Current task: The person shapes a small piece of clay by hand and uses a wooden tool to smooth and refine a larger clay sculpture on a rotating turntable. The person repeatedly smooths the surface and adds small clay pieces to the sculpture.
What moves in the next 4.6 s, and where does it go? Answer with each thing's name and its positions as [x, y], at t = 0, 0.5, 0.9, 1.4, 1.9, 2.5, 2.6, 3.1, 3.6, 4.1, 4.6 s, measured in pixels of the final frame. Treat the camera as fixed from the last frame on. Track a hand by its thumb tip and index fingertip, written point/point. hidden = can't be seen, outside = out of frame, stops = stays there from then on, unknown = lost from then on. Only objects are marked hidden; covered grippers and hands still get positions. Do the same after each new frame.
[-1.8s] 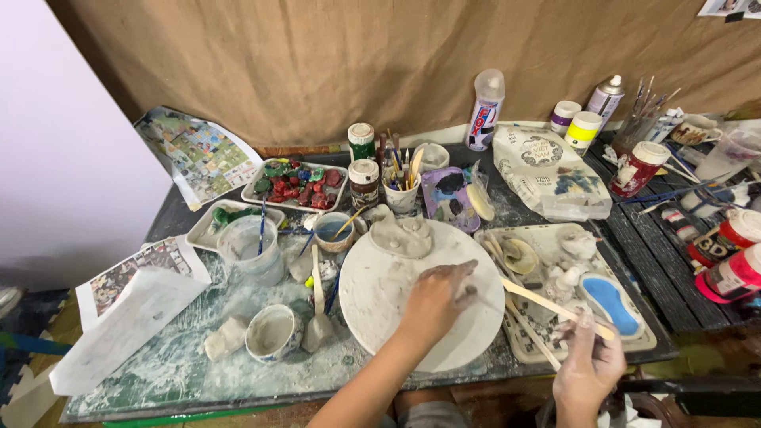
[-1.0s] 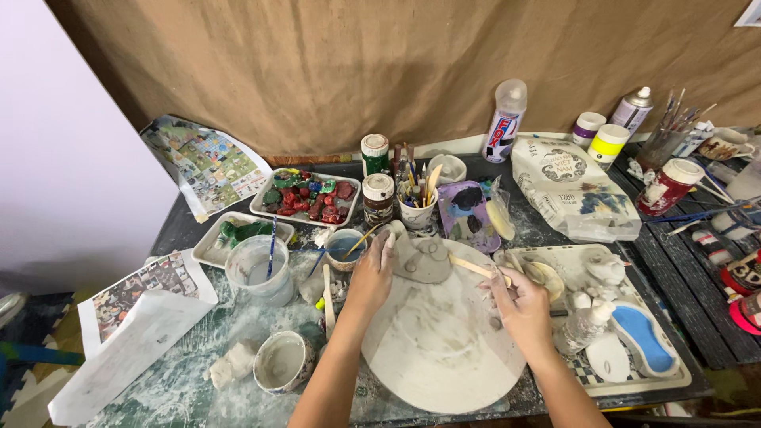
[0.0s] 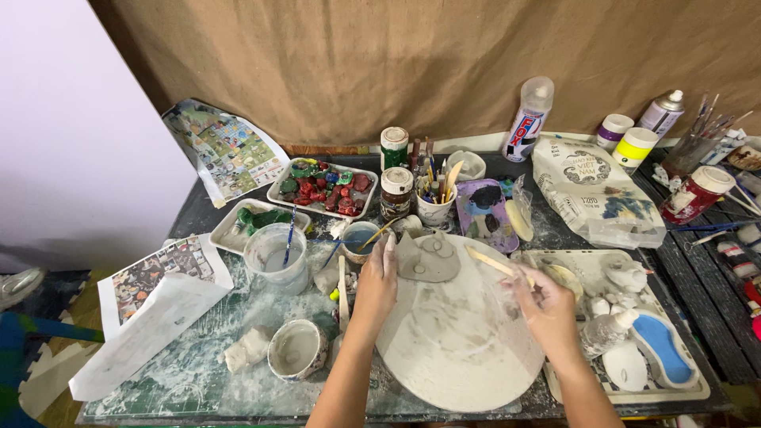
wooden sculpting tool: [499, 266] [504, 295] [498, 310] [479, 348] [428, 325] [450, 311] [456, 311] [469, 293] [480, 274] [472, 271] [468, 273]
gray clay face sculpture: [426, 258] [408, 270] [399, 288] [399, 287] [396, 290] [396, 290] [396, 290] [396, 290] [396, 290] [396, 290] [400, 282]
small gray clay piece: [512, 313] [500, 293] [490, 278] [484, 269] [483, 279] [483, 279] [483, 279] hidden hidden hidden [498, 322]
left hand: [389, 247]/[386, 234] [367, 277]/[360, 258] [345, 315]/[345, 286] [337, 314]/[350, 284] [364, 330]/[356, 296] [368, 330]/[359, 298] [368, 330]/[359, 298] [369, 328]/[360, 297] [371, 322]/[363, 295] [370, 319]/[361, 295] [370, 310]/[359, 288]
right hand: [514, 281]/[510, 268] [518, 312]/[519, 292] [511, 320]/[511, 308] [496, 360]/[487, 342] [450, 329]/[439, 316] [470, 318]/[453, 305] [481, 317]/[462, 304] [494, 298]/[476, 284] [505, 278]/[491, 269] [494, 269]/[481, 262] [492, 268]/[482, 259]

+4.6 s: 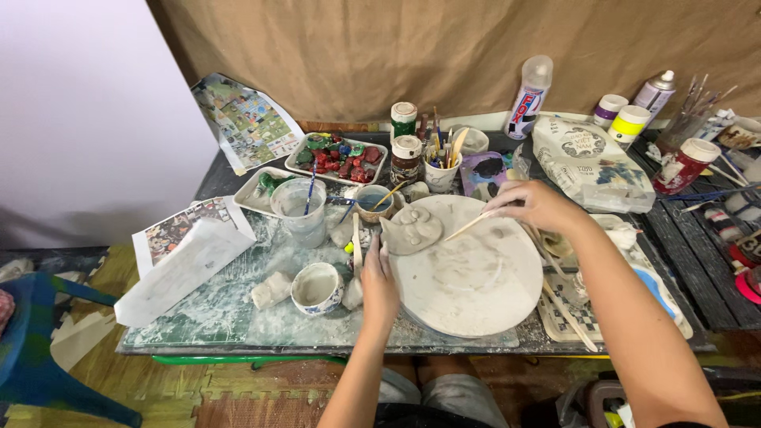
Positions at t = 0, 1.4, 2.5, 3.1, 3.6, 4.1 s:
wooden sculpting tool: [474, 222] [489, 221] [461, 231] [471, 223] [476, 217] [484, 214]
gray clay face sculpture: [413, 229] [430, 205] stops
small gray clay piece: [501, 264] [509, 245] hidden [510, 248] [510, 248] hidden
left hand: [386, 252]/[376, 234] [402, 220]/[389, 204] [408, 222]/[391, 205] [408, 223]/[391, 206] [408, 225]/[391, 206] [404, 229]/[388, 212]
right hand: [496, 217]/[488, 210] [505, 225]/[499, 215] [476, 238]/[469, 228] [490, 223]/[483, 214] [491, 218]/[484, 209] [490, 221]/[489, 215]

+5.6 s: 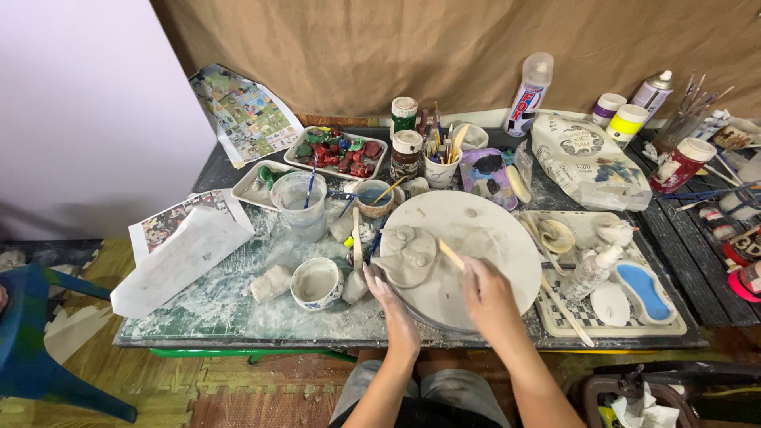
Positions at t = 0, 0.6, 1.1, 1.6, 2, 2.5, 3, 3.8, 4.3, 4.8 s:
wooden sculpting tool: [459, 262] [461, 267] [481, 285] [517, 279] [499, 281] [513, 280] [424, 277] [400, 283] [387, 288] [388, 286]
left hand: [382, 288]/[366, 267] [387, 291]/[369, 269] [378, 296]/[364, 266] [380, 299]/[362, 273] [361, 287]/[355, 262] [361, 279]/[364, 255] [346, 296]/[364, 264] stops
right hand: [466, 273]/[460, 259] [467, 281]/[466, 265] [488, 309]/[487, 284] [526, 299]/[528, 278] [510, 299]/[511, 278] [520, 295]/[524, 278] [440, 289]/[436, 274] [406, 301]/[402, 286] [403, 321]/[388, 301] [402, 317]/[390, 294]

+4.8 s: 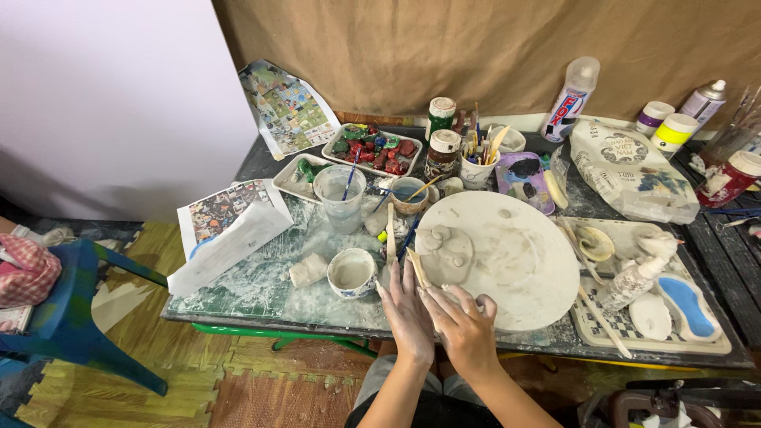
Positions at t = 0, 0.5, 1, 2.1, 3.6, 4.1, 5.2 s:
wooden sculpting tool: [424, 283] [428, 279] [430, 283] [572, 299] [500, 238] [501, 234] [574, 230]
gray clay face sculpture: [445, 254] [445, 254] [445, 254] [438, 244] [444, 226] stops
small gray clay piece: [504, 213] [504, 213] [504, 213] [517, 219] hidden hidden [535, 225]
left hand: [378, 287]/[397, 259] [379, 287]/[398, 258] [380, 287]/[400, 259] [399, 257]/[401, 242] [425, 266]/[409, 245] [424, 262]/[409, 243] [439, 270]/[420, 242]
right hand: [437, 315]/[426, 291] [436, 308]/[429, 290] [439, 304]/[431, 289] [583, 315]/[589, 302] [521, 239]/[511, 231] [520, 234]/[512, 227] [590, 278]/[589, 257]

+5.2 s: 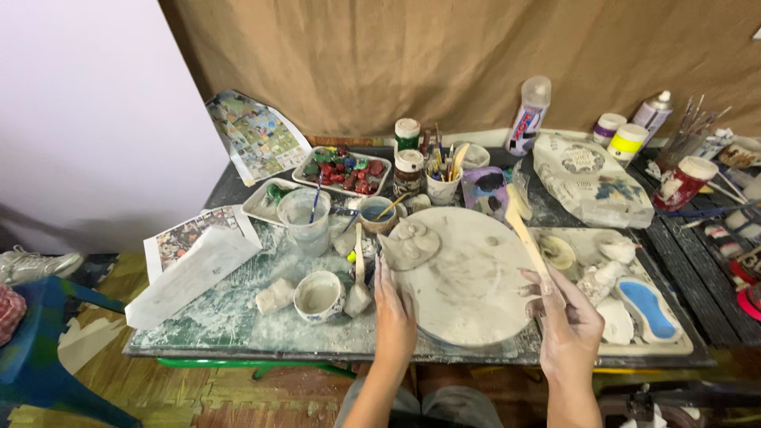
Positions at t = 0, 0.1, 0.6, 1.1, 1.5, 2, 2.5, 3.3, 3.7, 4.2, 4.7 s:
wooden sculpting tool: [528, 243] [528, 258] [524, 299] [530, 289] [478, 294] [487, 277] [472, 281] [535, 289] [479, 304] [515, 283] [487, 291]
gray clay face sculpture: [410, 245] [414, 244] [418, 236] stops
small gray clay piece: [492, 240] [498, 246] [503, 251] stops
right hand: [546, 288]/[544, 268] [549, 291]/[548, 272] [539, 309]/[533, 296] [541, 299]/[534, 291] [493, 298]/[486, 291] [498, 284]/[493, 279] [482, 288]/[474, 285] [543, 296]/[532, 289] [492, 311]/[487, 312] [524, 288]/[517, 285] [499, 298]/[493, 289]

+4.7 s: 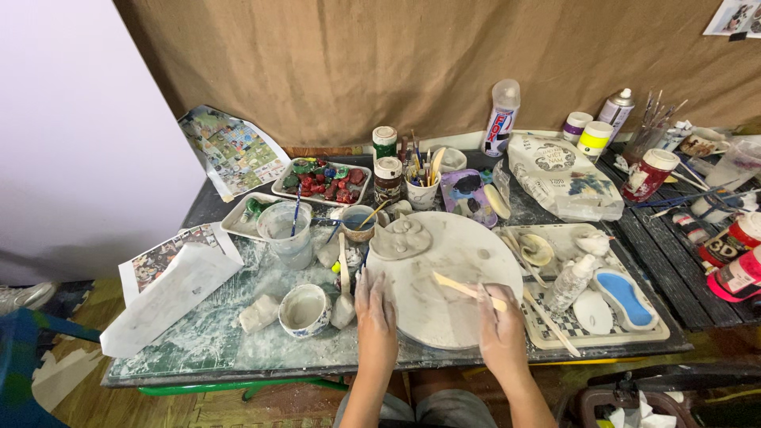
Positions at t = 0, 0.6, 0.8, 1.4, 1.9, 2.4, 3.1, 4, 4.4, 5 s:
wooden sculpting tool: [468, 290] [486, 310] [486, 311] [496, 252] [517, 268] [505, 295] [511, 300] [531, 263] [497, 264] [490, 252]
small gray clay piece: [484, 253] [484, 253] [484, 253] [484, 253] [484, 253] [484, 253] [484, 253] [488, 263] [470, 254] [452, 276]
left hand: [388, 300]/[381, 274] [416, 316]/[413, 286] [418, 318]/[417, 285] [427, 313]/[431, 282] [416, 304]/[417, 284] [426, 310]/[431, 285] [415, 304]/[418, 275] [490, 269]/[491, 247] [471, 264]/[470, 234] [461, 294]/[458, 263]
right hand: [481, 297]/[475, 288] [497, 311]/[486, 305] [502, 313]/[490, 306] [510, 261]/[505, 247] [528, 265]/[515, 263] [521, 304]/[510, 292] [516, 307]/[506, 291] [531, 274]/[531, 257] [504, 278]/[503, 261] [466, 297]/[462, 271]

